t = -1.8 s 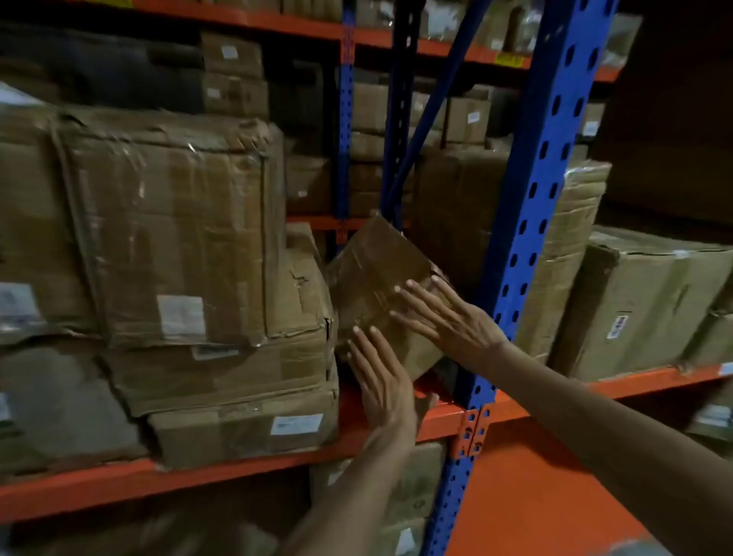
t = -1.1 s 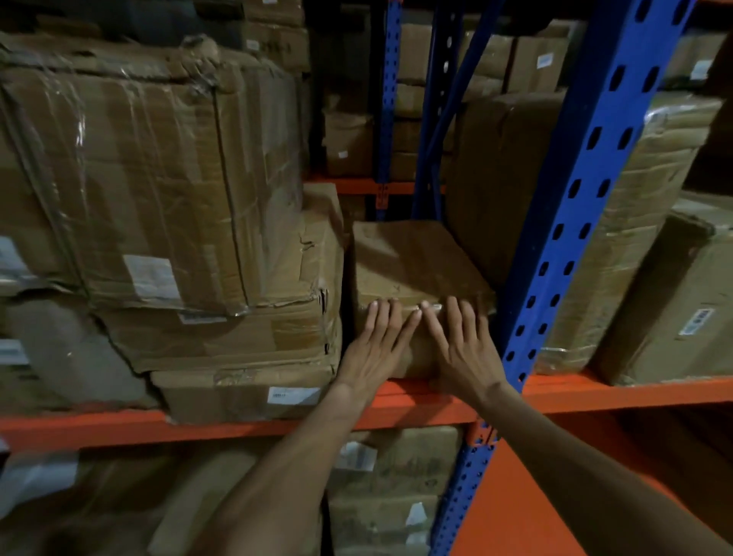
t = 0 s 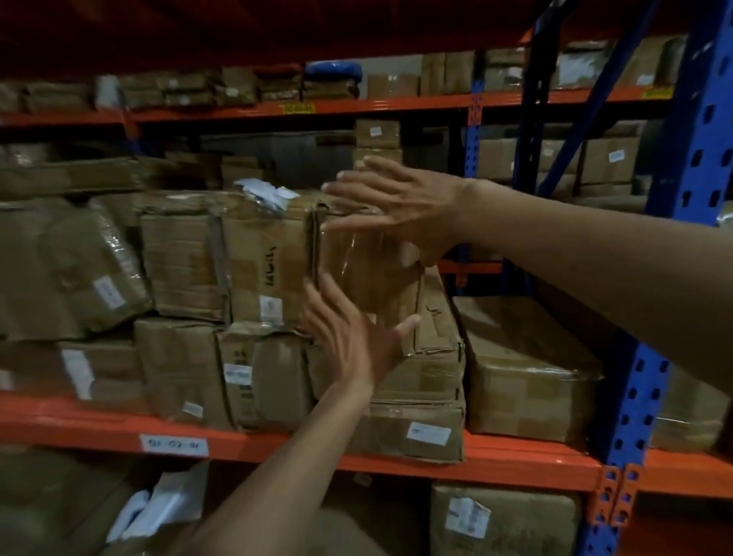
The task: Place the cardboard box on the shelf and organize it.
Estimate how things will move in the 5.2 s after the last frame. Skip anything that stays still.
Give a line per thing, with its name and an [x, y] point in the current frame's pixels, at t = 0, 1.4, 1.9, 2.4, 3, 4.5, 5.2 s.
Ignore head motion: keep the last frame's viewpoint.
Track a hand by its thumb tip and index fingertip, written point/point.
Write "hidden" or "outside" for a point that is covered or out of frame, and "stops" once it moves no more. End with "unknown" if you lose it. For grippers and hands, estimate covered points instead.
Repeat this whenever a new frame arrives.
glossy taped cardboard box with white label: [369, 275] [531, 310] [533, 326] stops
cardboard box with bold black handwritten word: [269, 258] [269, 258] [269, 258] [269, 258] [281, 267] [555, 226] [556, 230]
left hand: [420, 313]/[323, 271] [496, 375]/[535, 294] [517, 330]/[515, 269] [308, 294]/[223, 261] [325, 316]/[227, 268] [509, 289]/[555, 196] [521, 288]/[554, 194]
right hand: [421, 265]/[327, 213] [567, 376]/[562, 283] [538, 326]/[537, 260] [330, 245]/[255, 197] [310, 244]/[228, 241] [583, 289]/[591, 194] [575, 286]/[583, 185]

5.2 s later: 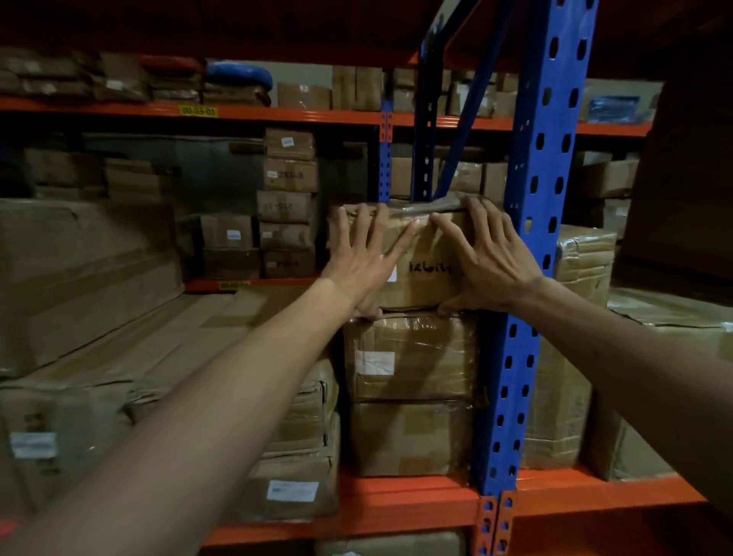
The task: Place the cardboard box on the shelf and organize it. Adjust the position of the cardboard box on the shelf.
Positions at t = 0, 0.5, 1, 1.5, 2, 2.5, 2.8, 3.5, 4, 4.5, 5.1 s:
cardboard box with bold black handwritten word: [412, 254] [390, 251] stops
creased cardboard box: [80, 275] [80, 275] [118, 276] [138, 282] [255, 253] [309, 304] [295, 306] [274, 323] stops
left hand: [389, 315]/[412, 216] [150, 290]/[6, 202] [9, 339]/outside [22, 343]/outside [142, 316]/[97, 197] [228, 386]/[252, 288] [230, 388]/[251, 285] outside outside outside outside
right hand: [439, 312]/[440, 207] [196, 285]/[145, 178] outside [8, 281]/outside [179, 297]/[130, 175] [279, 384]/[279, 281] [277, 388]/[279, 278] [42, 279]/[57, 201] outside outside outside

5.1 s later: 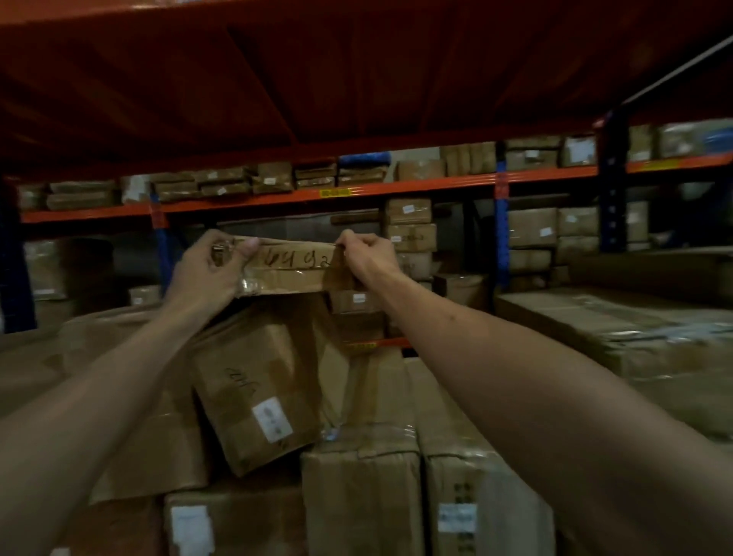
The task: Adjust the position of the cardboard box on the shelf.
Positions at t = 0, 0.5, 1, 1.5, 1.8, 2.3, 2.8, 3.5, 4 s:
flat cardboard box marked 6492: [289, 266] [514, 265] [585, 302] [569, 303] [578, 301] [627, 283] stops
cardboard box marked 5482: [266, 384] [266, 384] [266, 384] [266, 384] [266, 384] [275, 366] [265, 377] [384, 356] [483, 376]
left hand: [252, 241]/[244, 248] [538, 233]/[526, 242] [648, 275]/[592, 273] [630, 281]/[603, 289] [626, 294]/[565, 282] [343, 361]/[234, 374] [331, 404]/[209, 421] [383, 429]/[378, 327] [469, 454]/[495, 352]
right hand: [340, 238]/[339, 244] [628, 213]/[612, 225] outside outside/[721, 277] outside [400, 343]/[384, 299] [273, 370]/[190, 355] [432, 407]/[380, 305] [542, 455]/[515, 335]

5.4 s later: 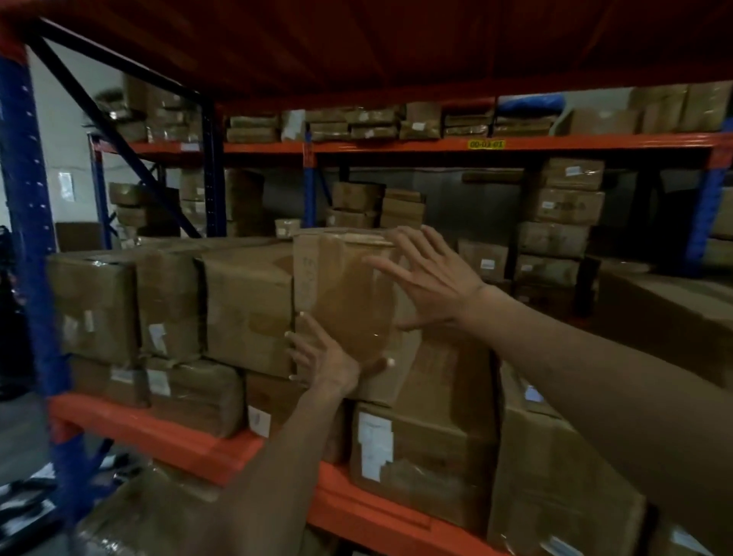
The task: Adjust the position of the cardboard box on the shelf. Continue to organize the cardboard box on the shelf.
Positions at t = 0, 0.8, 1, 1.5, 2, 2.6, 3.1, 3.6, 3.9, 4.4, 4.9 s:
cardboard box marked 3503: [349, 310] [385, 304] [405, 302] [422, 320] [407, 341] [411, 341] [406, 337] stops
cardboard box marked 4028: [250, 307] [250, 307] [250, 307] [250, 307] [250, 307] [250, 307] [250, 307] [257, 306] [280, 307] [284, 293] [312, 317]
left hand: [398, 357]/[300, 314] [321, 314]/[300, 348] [320, 305]/[323, 338] [335, 273]/[329, 288] [339, 284]/[338, 297] [341, 286]/[339, 298] [288, 300]/[262, 301] [241, 342]/[192, 318] [238, 334]/[230, 319] [233, 300]/[244, 259] [254, 310]/[272, 259]
right hand: [392, 325]/[364, 249] [381, 309]/[387, 221] [408, 311]/[452, 221] [422, 330]/[521, 297] [409, 361]/[507, 347] [432, 361]/[455, 295] [390, 357]/[423, 277] [258, 334]/[253, 254] [266, 327]/[286, 260] [248, 318]/[316, 289] [258, 346]/[319, 347]

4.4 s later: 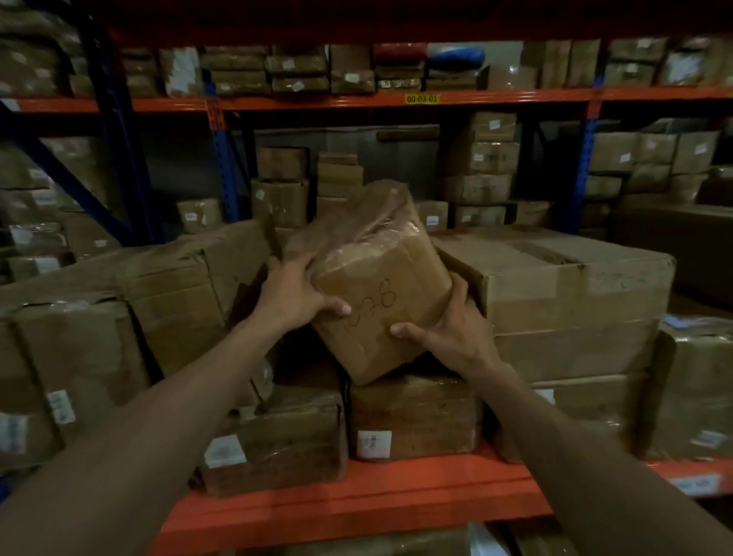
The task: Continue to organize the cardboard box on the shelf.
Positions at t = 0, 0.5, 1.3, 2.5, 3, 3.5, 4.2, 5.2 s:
cardboard box marked 4028: [369, 287] [400, 308] [414, 306] stops
narrow cardboard box with torn label: [195, 310] [195, 310] [231, 322] [253, 343] [252, 348] [243, 372] stops
narrow taped cardboard box with small label: [86, 367] [86, 367] [86, 367] [86, 367] [86, 367] [86, 367] [96, 341] [116, 223]
left hand: [358, 309]/[323, 252] [379, 315]/[365, 247] [271, 315]/[157, 246] [223, 401]/[214, 340] [235, 402]/[227, 332] [150, 398]/[20, 370] [165, 393]/[36, 386] [146, 277]/[63, 171]
right hand: [390, 327]/[445, 272] [408, 358]/[458, 337] [305, 262]/[301, 220] [284, 407]/[294, 326] [284, 395]/[297, 331] [280, 386]/[288, 330] [104, 334]/[13, 317] [213, 232]/[100, 118]

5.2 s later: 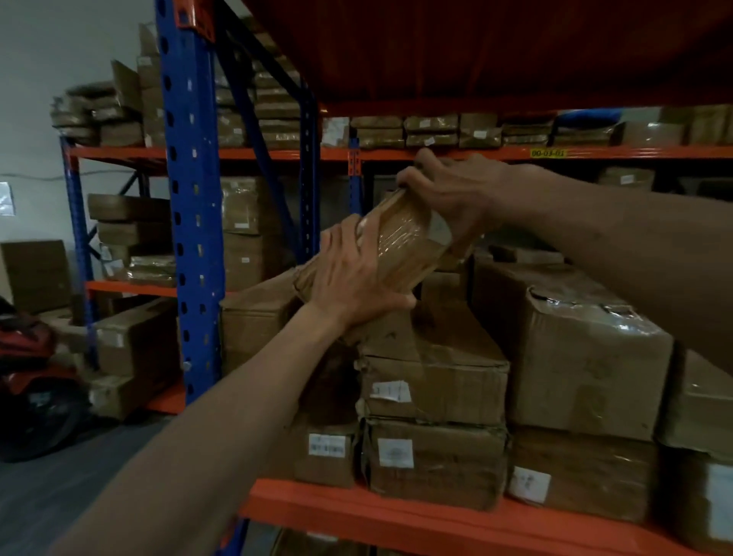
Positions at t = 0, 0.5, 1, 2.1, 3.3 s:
narrow taped cardboard box with small label: [384, 252] [434, 316] [437, 320] stops
narrow cardboard box with slanted barcode label: [254, 321] [254, 321] [254, 321] [275, 336] [300, 361]
left hand: [414, 294]/[371, 214] [423, 376]/[450, 299] [441, 372]/[388, 281] [307, 369]/[240, 327] [278, 426]/[313, 364]
right hand: [456, 266]/[397, 180] [478, 372]/[489, 288] [482, 373]/[493, 292] [262, 335]/[229, 301] [340, 396]/[338, 356]

